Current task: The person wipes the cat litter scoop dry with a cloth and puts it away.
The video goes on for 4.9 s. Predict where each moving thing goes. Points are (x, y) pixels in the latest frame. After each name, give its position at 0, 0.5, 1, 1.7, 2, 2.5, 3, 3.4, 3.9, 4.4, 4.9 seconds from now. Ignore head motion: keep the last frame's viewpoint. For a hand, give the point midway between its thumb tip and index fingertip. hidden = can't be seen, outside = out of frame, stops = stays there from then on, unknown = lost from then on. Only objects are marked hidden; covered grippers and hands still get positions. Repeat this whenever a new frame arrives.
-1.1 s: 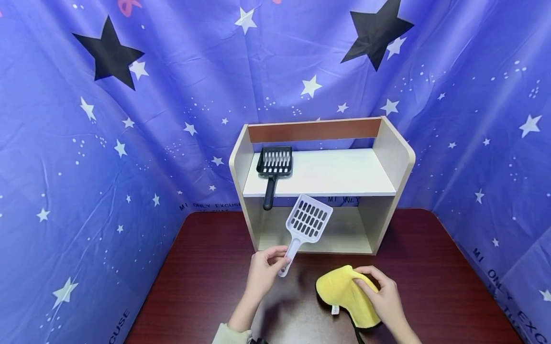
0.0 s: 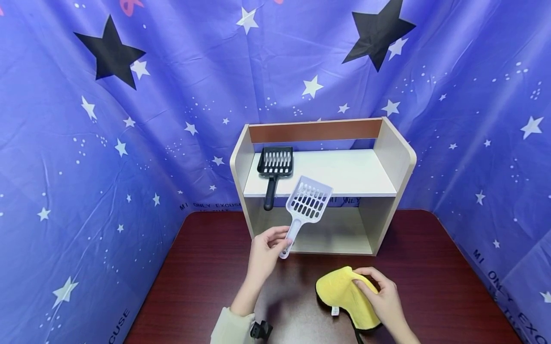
white litter scoop: (305, 208) (308, 193) (311, 185) (309, 178) (313, 176) (313, 172) stops
yellow cloth: (348, 294) (347, 295) (348, 296) (348, 298) (348, 298) (348, 300) (349, 300) (350, 300) (352, 299) (354, 299) (358, 297)
left hand: (295, 235) (299, 216) (307, 204) (311, 198) (313, 197) (317, 193) (315, 196) (309, 205) (300, 224) (291, 236) (285, 243)
right hand: (359, 278) (359, 279) (359, 279) (360, 280) (360, 281) (360, 282) (362, 282) (363, 282) (365, 282) (368, 282) (374, 281)

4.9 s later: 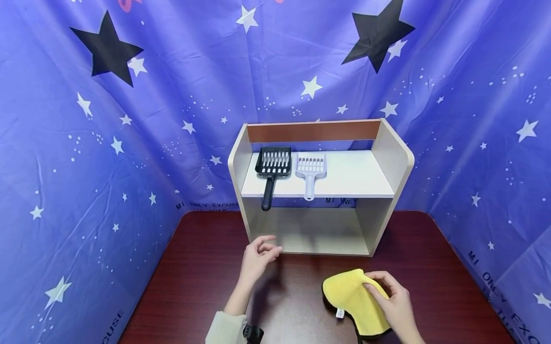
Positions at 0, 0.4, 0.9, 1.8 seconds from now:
yellow cloth: (356, 298) (362, 296) (367, 292) (385, 284)
right hand: (371, 282) (379, 280) (386, 277) (409, 271)

